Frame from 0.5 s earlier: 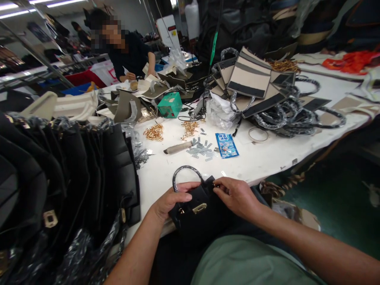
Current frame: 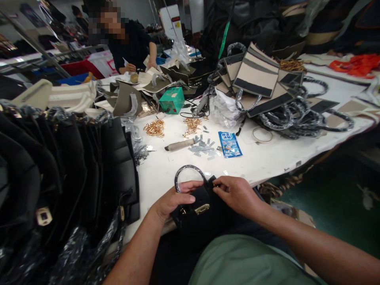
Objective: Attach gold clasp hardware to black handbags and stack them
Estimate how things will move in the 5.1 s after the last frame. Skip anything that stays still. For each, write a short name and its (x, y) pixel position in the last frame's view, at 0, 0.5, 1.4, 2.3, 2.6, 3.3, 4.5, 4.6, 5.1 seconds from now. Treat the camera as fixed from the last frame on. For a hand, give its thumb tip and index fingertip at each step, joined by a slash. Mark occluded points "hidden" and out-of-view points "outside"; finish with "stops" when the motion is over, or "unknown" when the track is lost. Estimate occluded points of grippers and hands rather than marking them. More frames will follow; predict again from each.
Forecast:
black handbag with wrapped handle: (203, 215) (200, 214) (189, 203) (187, 185) (186, 180) (170, 178) stops
small gold clasp piece: hidden hidden hidden hidden (183, 133) (159, 160) (158, 170) (159, 169) (159, 166)
left hand: (194, 202)/(206, 185) (191, 200)/(204, 185) (167, 200)/(160, 176) (153, 166)/(155, 162) (161, 165)/(163, 162) (158, 164)/(161, 159) (164, 170)/(161, 165) (162, 168)/(162, 166) (160, 166)/(162, 166)
right hand: (216, 189)/(213, 186) (214, 189)/(210, 190) (200, 169)/(202, 171) (187, 140)/(187, 141) (183, 136)/(183, 135) (162, 162)/(166, 164) (160, 165)/(168, 169) (160, 166)/(167, 171) (162, 166)/(166, 167)

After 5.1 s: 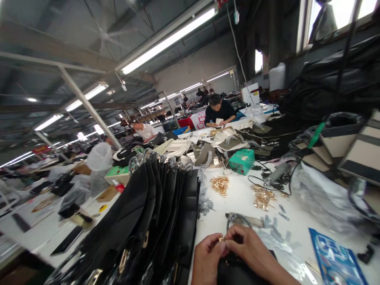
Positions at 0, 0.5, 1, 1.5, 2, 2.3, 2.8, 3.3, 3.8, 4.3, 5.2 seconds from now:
black handbag with wrapped handle: (240, 271) (240, 271) (240, 271) (240, 271) outside outside outside outside outside outside outside
small gold clasp piece: (223, 239) (225, 242) (228, 238) (225, 235) (268, 272) (263, 281) (266, 260) (254, 257) (252, 258) stops
left hand: (224, 242)/(224, 238) (224, 241)/(225, 237) (229, 245)/(231, 238) (222, 240)/(224, 232) (236, 265)/(223, 236) (228, 244)/(222, 233) (223, 244)/(240, 243) (219, 243)/(241, 246) (221, 246)/(245, 252) stops
right hand: (226, 242)/(229, 246) (229, 243)/(231, 246) (232, 237)/(231, 247) (229, 243)/(223, 234) (271, 272)/(267, 269) outside/(263, 280) (271, 269)/(261, 254) (259, 261)/(250, 252) (254, 263)/(247, 254) (259, 267)/(245, 257) (259, 265)/(248, 256)

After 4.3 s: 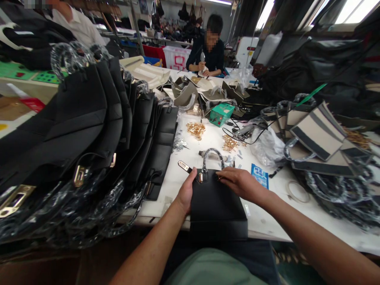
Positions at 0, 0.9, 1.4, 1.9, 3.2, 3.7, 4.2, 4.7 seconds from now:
black handbag with wrapped handle: (217, 204) (217, 201) (216, 200) (217, 200) (220, 202) (224, 199) (224, 201) (221, 200)
right hand: (224, 181)/(214, 176) (223, 180)/(216, 175) (227, 177)/(223, 171) (224, 179)/(219, 176) (226, 178)/(223, 174) (230, 180)/(226, 177) (229, 181)/(222, 178) (227, 182)/(220, 178)

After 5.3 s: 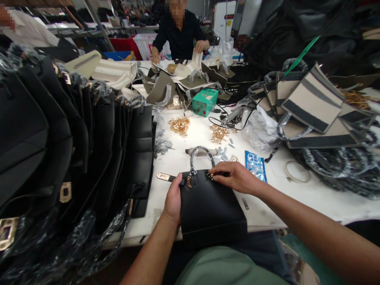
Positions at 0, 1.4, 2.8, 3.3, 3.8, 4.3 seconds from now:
black handbag with wrapped handle: (211, 206) (212, 217) stops
small gold clasp piece: (210, 176) hidden (207, 184) (209, 185) (209, 184) hidden
left hand: (185, 175)/(199, 174) (186, 181)/(206, 178) (187, 179)/(200, 176) (187, 180)/(200, 177) (187, 180)/(202, 179) (186, 179)/(194, 174)
right hand: (215, 178)/(209, 176) (215, 189)/(210, 192) (208, 188)/(207, 187) stops

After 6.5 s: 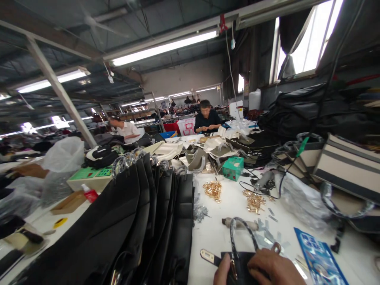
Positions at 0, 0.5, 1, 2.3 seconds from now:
small gold clasp piece: hidden hidden (257, 269) outside

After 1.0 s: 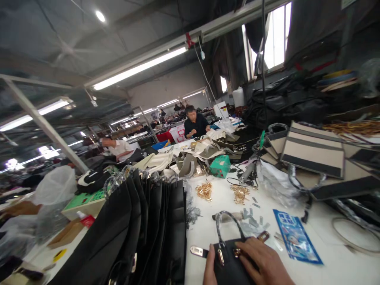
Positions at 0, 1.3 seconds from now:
small gold clasp piece: (237, 253) (250, 265)
right hand: (244, 256)/(236, 248) (271, 282)/(260, 269)

